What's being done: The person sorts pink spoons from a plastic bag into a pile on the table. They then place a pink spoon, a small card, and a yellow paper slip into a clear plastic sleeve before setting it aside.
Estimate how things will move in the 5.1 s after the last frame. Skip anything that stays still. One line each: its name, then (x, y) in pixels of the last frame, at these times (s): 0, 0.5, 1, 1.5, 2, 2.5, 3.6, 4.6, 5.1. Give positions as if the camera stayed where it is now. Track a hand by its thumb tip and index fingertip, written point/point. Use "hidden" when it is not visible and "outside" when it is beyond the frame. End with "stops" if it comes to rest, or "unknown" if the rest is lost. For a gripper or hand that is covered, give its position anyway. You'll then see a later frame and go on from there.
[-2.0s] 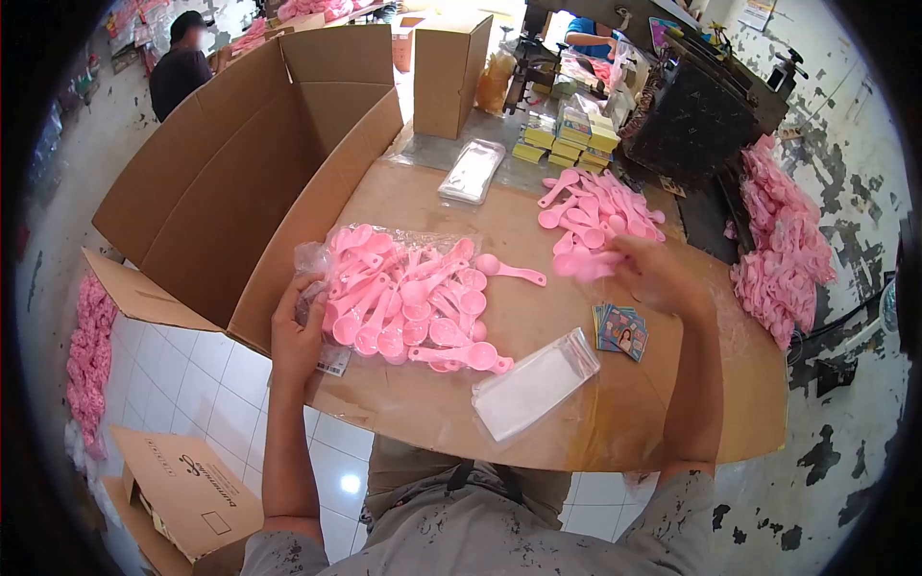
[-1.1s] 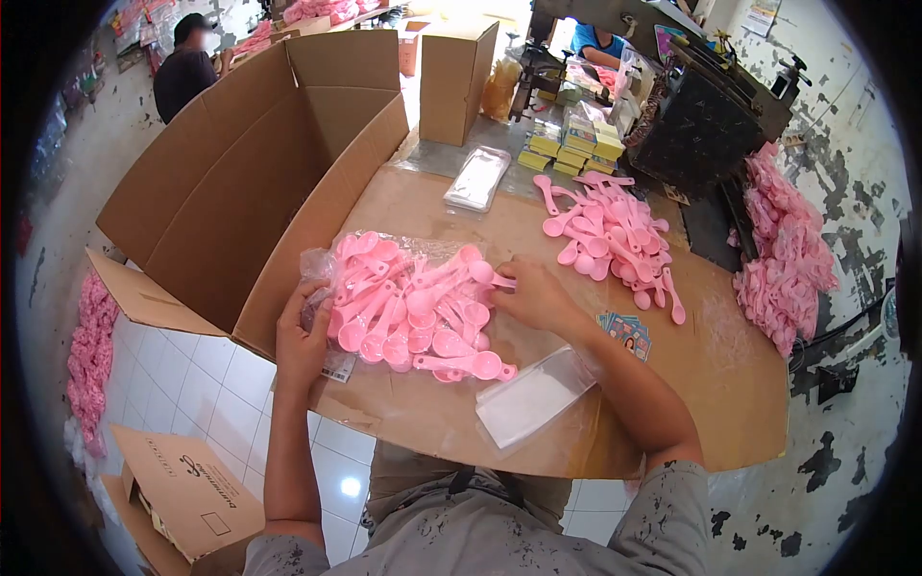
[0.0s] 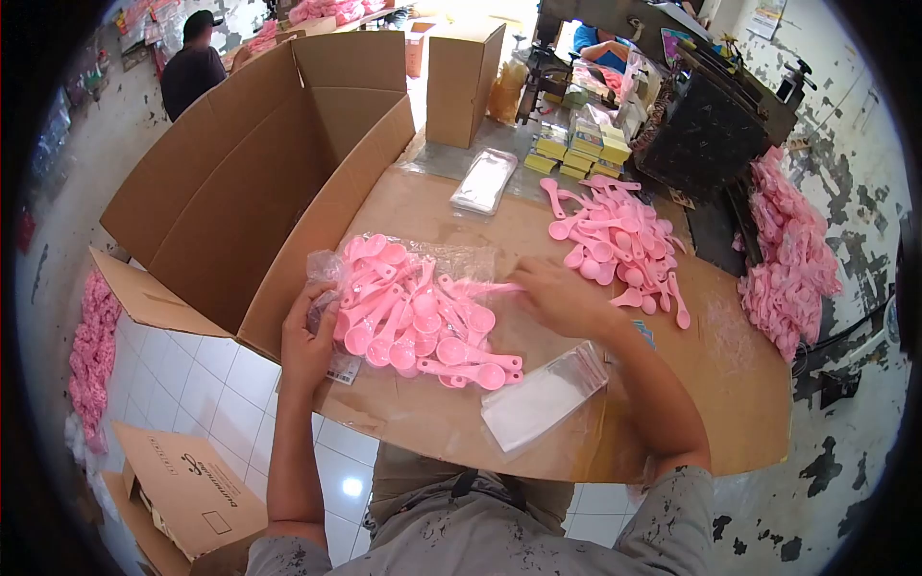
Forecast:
pink plastic spoon: (478, 354) (478, 354) (478, 354) (525, 369) hidden hidden hidden hidden hidden
pink plastic spoon: (462, 372) (462, 372) (462, 372) (462, 372) (462, 372) (546, 321) hidden hidden hidden
left hand: (335, 305)/(333, 289) (335, 305)/(334, 289) (335, 306)/(332, 290) (335, 306)/(333, 290) (335, 305)/(333, 290) (335, 305)/(333, 290) (319, 276)/(324, 257) (340, 307)/(338, 293) (340, 311)/(338, 294)
right hand: (521, 299)/(513, 285) (516, 327)/(504, 313) (600, 281)/(596, 269) (526, 370)/(536, 359) (536, 357)/(531, 335) (573, 331)/(570, 317) (657, 246)/(657, 223) (569, 307)/(550, 281) (560, 307)/(549, 289)

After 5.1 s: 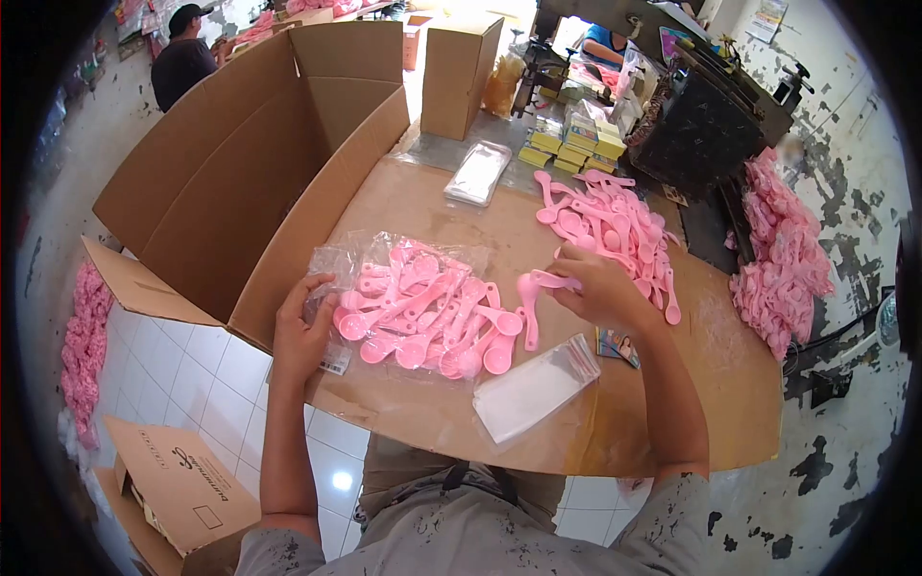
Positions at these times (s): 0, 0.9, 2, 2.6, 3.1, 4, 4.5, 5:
pink plastic spoon: (529, 308) (551, 303) hidden hidden hidden hidden hidden hidden
right hand: (553, 298)/(542, 280) (563, 320)/(549, 300) (537, 326)/(529, 313) (633, 243)/(622, 213) (528, 340)/(508, 328) (643, 242)/(641, 223) (486, 335)/(474, 319) (564, 271)/(554, 249)

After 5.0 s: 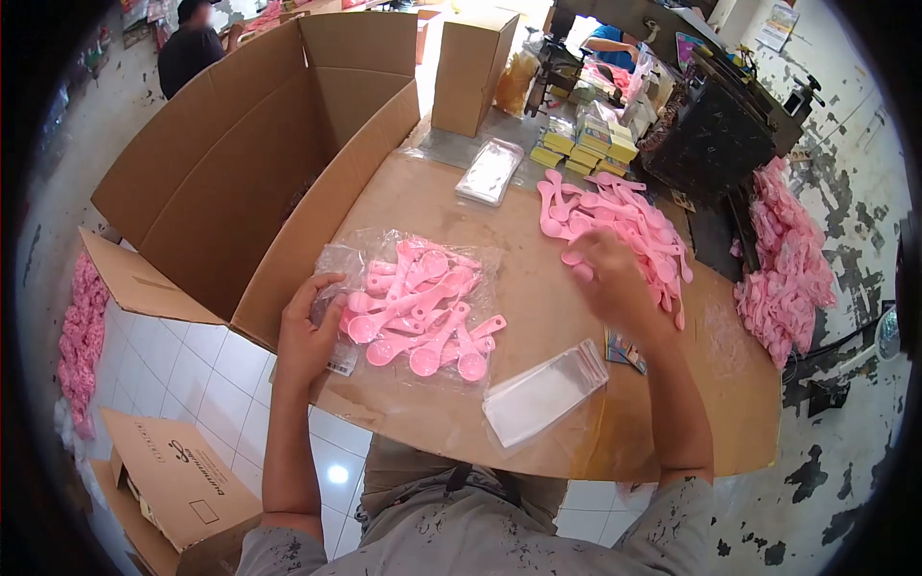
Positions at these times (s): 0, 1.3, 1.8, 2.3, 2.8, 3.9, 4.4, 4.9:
pink plastic spoon: (468, 350) (468, 350) (611, 259) hidden hidden hidden hidden hidden
left hand: (341, 298)/(339, 280) (342, 299)/(340, 281) (341, 299)/(338, 282) (316, 283)/(324, 264) (318, 288)/(319, 272) (327, 292)/(327, 276) stops
right hand: (578, 275)/(569, 253) (505, 349)/(505, 317) (608, 286)/(611, 257) (473, 329)/(460, 300) (612, 264)/(615, 254) (633, 253)/(632, 235) (486, 327)/(485, 310) (644, 249)/(640, 218)

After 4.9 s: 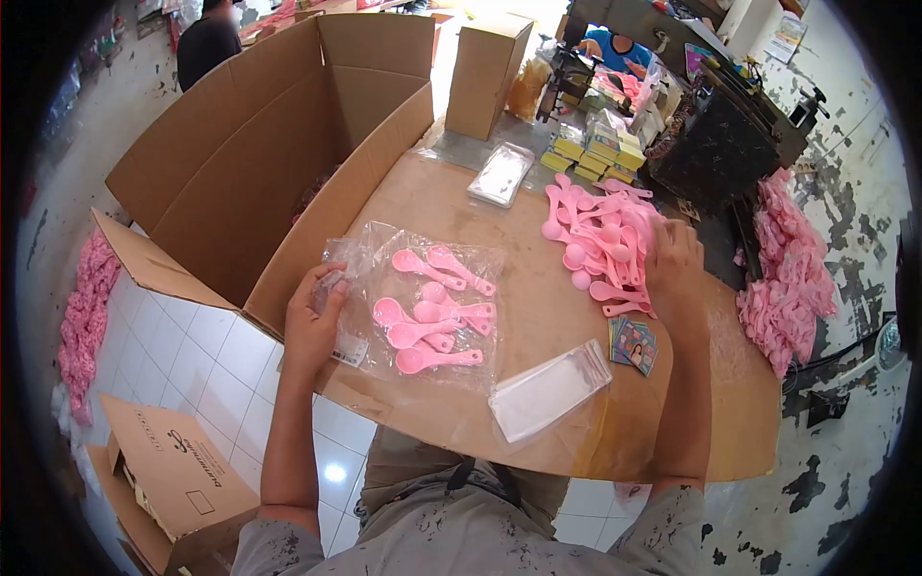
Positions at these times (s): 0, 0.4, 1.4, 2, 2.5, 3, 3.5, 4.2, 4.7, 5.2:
pink plastic spoon: (421, 331) (421, 331) (421, 331) (421, 331) (427, 347) (485, 308) hidden hidden hidden hidden
pink plastic spoon: (408, 323) (408, 323) (408, 323) (408, 323) (408, 323) (408, 323) (408, 323) (483, 289) hidden hidden
pink plastic spoon: (436, 359) (436, 359) (436, 359) (436, 359) (436, 359) (436, 359) (436, 359) (436, 359) (494, 376) (621, 506)
right hand: (650, 251)/(646, 222) (491, 328)/(486, 312) (469, 291)/(470, 275) (625, 257)/(636, 231) (472, 339)/(461, 321) (537, 316)/(529, 294) (543, 318)/(543, 286) (541, 303)/(531, 288) (543, 348)/(522, 329) (613, 512)/(602, 504)

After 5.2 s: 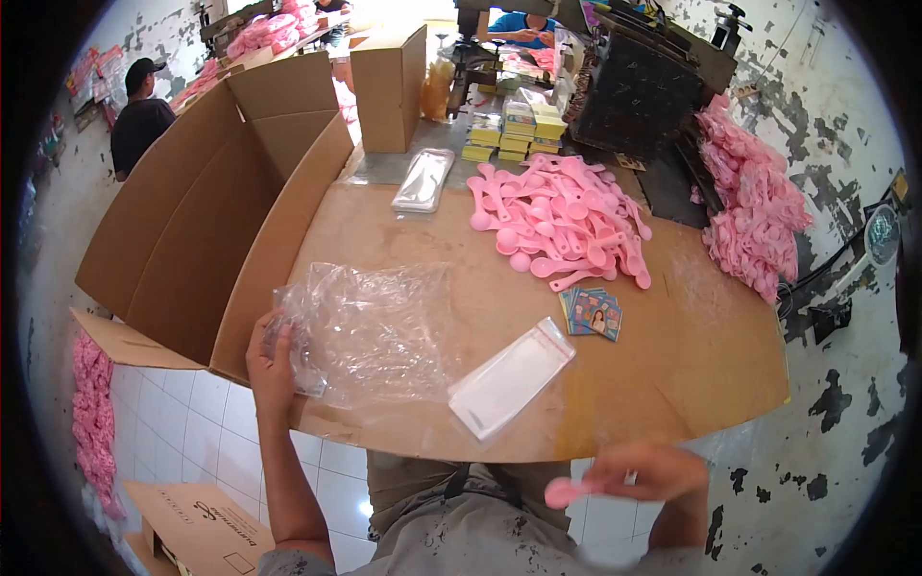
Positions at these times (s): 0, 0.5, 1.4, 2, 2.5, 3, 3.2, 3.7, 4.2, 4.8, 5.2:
large clear plastic bag: (369, 333) (374, 329) (374, 331) (374, 331) (375, 329) (376, 330) (376, 329) (376, 330) (384, 321) (391, 311) (480, 415)
left hand: (286, 326)/(286, 313) (298, 320)/(295, 308) (301, 320)/(294, 309) (302, 320)/(295, 309) (303, 318)/(296, 307) (306, 318)/(299, 305) (306, 318)/(298, 305) (306, 318)/(298, 306) (372, 357)/(334, 306) (378, 397)/(387, 376) (461, 450)/(463, 432)
right hand: (600, 491)/(586, 484) (587, 409)/(597, 399) (567, 365)/(578, 355) (566, 364)/(577, 353) (564, 363)/(575, 352) (565, 365)/(576, 354) (564, 365)/(576, 354) (564, 366)/(576, 354) (568, 407)/(580, 393) (490, 526)/(498, 471) (465, 451)/(471, 423)

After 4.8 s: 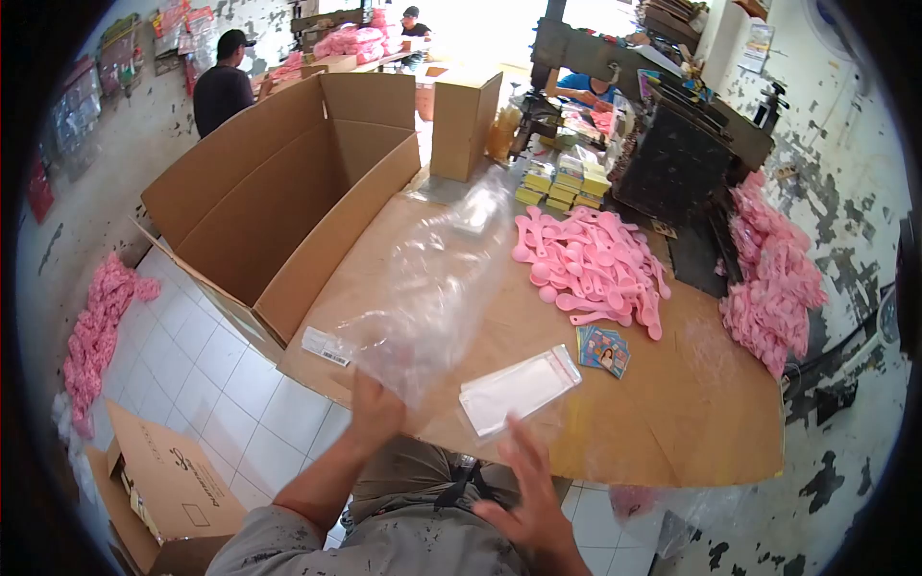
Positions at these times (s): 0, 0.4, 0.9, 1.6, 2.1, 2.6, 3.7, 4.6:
large clear plastic bag: (435, 295) (488, 401) (561, 417) (497, 371) (539, 378) (514, 405) (721, 481) hidden
left hand: (404, 365)/(417, 349) (463, 431)/(468, 418) (497, 431)/(494, 393) (506, 443)/(503, 422) (523, 453)/(540, 383) (509, 444)/(519, 379) (558, 520)/(601, 450) (462, 421)/(470, 367)
right hand: (473, 499)/(495, 443) (467, 430)/(480, 402) (532, 407)/(554, 389) (514, 418)/(534, 387) (546, 407)/(565, 386) (586, 440)/(579, 398) (703, 498)/(730, 489) (723, 484)/(731, 477)

